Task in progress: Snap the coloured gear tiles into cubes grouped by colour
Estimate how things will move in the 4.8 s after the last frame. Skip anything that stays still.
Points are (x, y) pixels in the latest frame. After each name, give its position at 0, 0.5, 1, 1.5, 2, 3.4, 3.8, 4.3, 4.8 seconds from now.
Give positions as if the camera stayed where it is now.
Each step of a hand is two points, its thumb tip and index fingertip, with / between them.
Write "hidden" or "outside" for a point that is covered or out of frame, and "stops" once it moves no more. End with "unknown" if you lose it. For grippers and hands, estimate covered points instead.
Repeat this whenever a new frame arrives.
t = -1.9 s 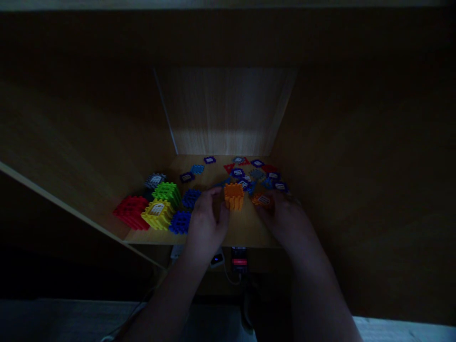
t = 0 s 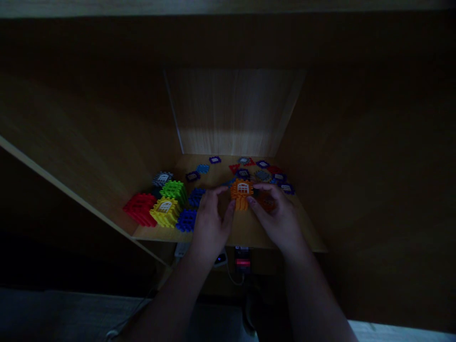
orange tile with white window: hidden hidden hidden hidden hidden (270, 190) (247, 213) (243, 206) (243, 185)
left hand: (232, 202)/(228, 191) (231, 202)/(230, 193) (231, 202)/(231, 193) (230, 202)/(230, 194) (231, 205)/(232, 192) (230, 204)/(228, 192) (237, 213)/(243, 206) (234, 209)/(238, 201) (232, 202)/(229, 192)
right hand: (251, 197)/(253, 188) (248, 196)/(251, 187) (248, 197)/(250, 187) (250, 197)/(252, 186) (249, 209)/(250, 184) (268, 198)/(272, 190) (248, 224)/(251, 215) (253, 213)/(252, 207) (250, 194)/(254, 187)

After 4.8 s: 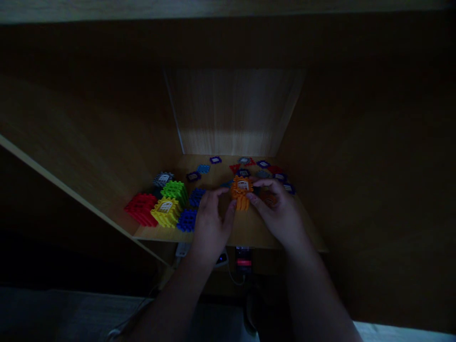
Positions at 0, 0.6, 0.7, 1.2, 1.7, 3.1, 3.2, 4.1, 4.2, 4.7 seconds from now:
orange tile with white window: hidden hidden hidden hidden (265, 201) (243, 186) stops
right hand: (250, 194)/(254, 187) (249, 195)/(252, 184) (249, 195)/(252, 183) (248, 196)/(251, 183) (269, 204)/(271, 200) (250, 194)/(253, 182) (251, 194)/(253, 182) (251, 194)/(252, 181) (251, 194)/(251, 181) (268, 205)/(273, 200)

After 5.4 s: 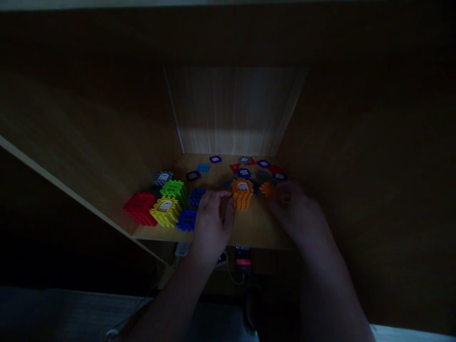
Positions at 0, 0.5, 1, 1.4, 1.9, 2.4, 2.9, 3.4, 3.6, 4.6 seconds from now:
stack of orange gear tiles: (242, 197) (242, 197) (242, 197) (242, 197) (241, 193) (238, 193) (221, 183) (213, 178) stops
plain orange gear tile: (268, 189) (244, 184) (242, 184) (241, 184) (241, 185) (239, 184) (220, 176) (212, 170) stops
purple tile with white window: (193, 176) (193, 176) (193, 176) (193, 176) (193, 176) (193, 176) (193, 176) (193, 176) (193, 176) (210, 168)
left hand: (229, 201)/(231, 197) (231, 202)/(232, 192) (231, 202)/(234, 192) (231, 202)/(234, 193) (236, 210)/(237, 214) (253, 233)/(244, 243) (250, 236)/(241, 247) (251, 236)/(241, 246) (252, 237)/(241, 245) (257, 239)/(245, 246)
right hand: (268, 197)/(276, 187) (252, 191)/(264, 172) (250, 190)/(260, 174) (249, 191)/(257, 174) (244, 209)/(251, 180) (239, 207)/(246, 185) (222, 197)/(229, 176) (216, 193)/(222, 173) (227, 187)/(227, 172) (225, 170)/(217, 170)

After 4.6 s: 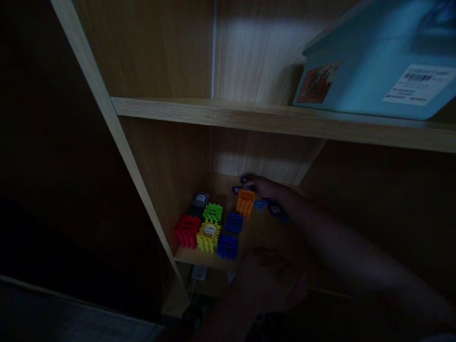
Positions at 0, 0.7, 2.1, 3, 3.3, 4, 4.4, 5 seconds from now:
stack of orange gear tiles: (245, 202) (246, 202) (224, 187) stops
plain orange gear tile: (246, 196) (246, 195) (225, 182) stops
purple tile with white window: (237, 190) hidden (252, 191) stops
purple tile with white window: (244, 179) (244, 179) hidden (267, 228) (272, 226) (272, 227) (277, 230) hidden
purple tile with white window: hidden hidden hidden (277, 210) (280, 214) (298, 224) (303, 228) (276, 229)
left hand: (304, 277)/(290, 282) (300, 273)/(289, 281) (302, 276)/(291, 282) (284, 248)/(283, 256) (271, 239)/(275, 233) (274, 244)/(274, 233) (275, 249)/(278, 235) (269, 243)/(271, 230)
right hand: (252, 193)/(244, 192) (245, 218)/(245, 200) unknown

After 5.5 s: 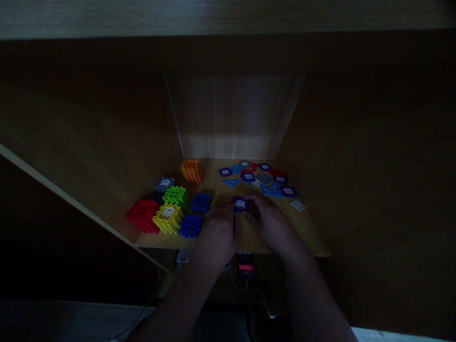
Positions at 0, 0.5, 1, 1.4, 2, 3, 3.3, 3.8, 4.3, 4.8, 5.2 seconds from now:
purple tile with white window: (289, 191) (289, 191) (289, 191) (289, 191) hidden (274, 196) (266, 197) (259, 194) (243, 196) (240, 200) (240, 200)
left hand: (234, 219)/(238, 206) (233, 219)/(238, 207) (232, 219)/(236, 209) (232, 218)/(237, 210) (232, 218)/(236, 208) (233, 218)/(237, 209) (233, 218)/(237, 209) (232, 218)/(236, 207) (232, 218)/(234, 203) (237, 218)/(238, 192) (237, 219)/(237, 192)
right hand: (245, 211)/(241, 201) (245, 212)/(242, 202) (243, 212)/(242, 203) (244, 212)/(241, 202) (271, 199)/(271, 190) (272, 203)/(272, 195) (266, 202)/(267, 199) (261, 200)/(264, 194) (246, 205)/(248, 197) (245, 210)/(245, 202) (245, 212)/(244, 205)

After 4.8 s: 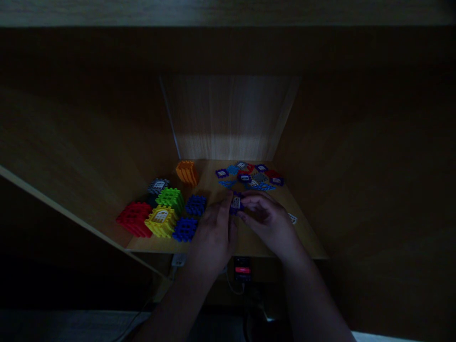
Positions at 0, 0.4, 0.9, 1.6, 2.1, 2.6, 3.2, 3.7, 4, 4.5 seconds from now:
left hand: (232, 221)/(234, 194) (233, 221)/(233, 194) (226, 217)/(236, 209) (232, 225)/(238, 205) (234, 225)/(239, 205) (232, 221)/(235, 207) stops

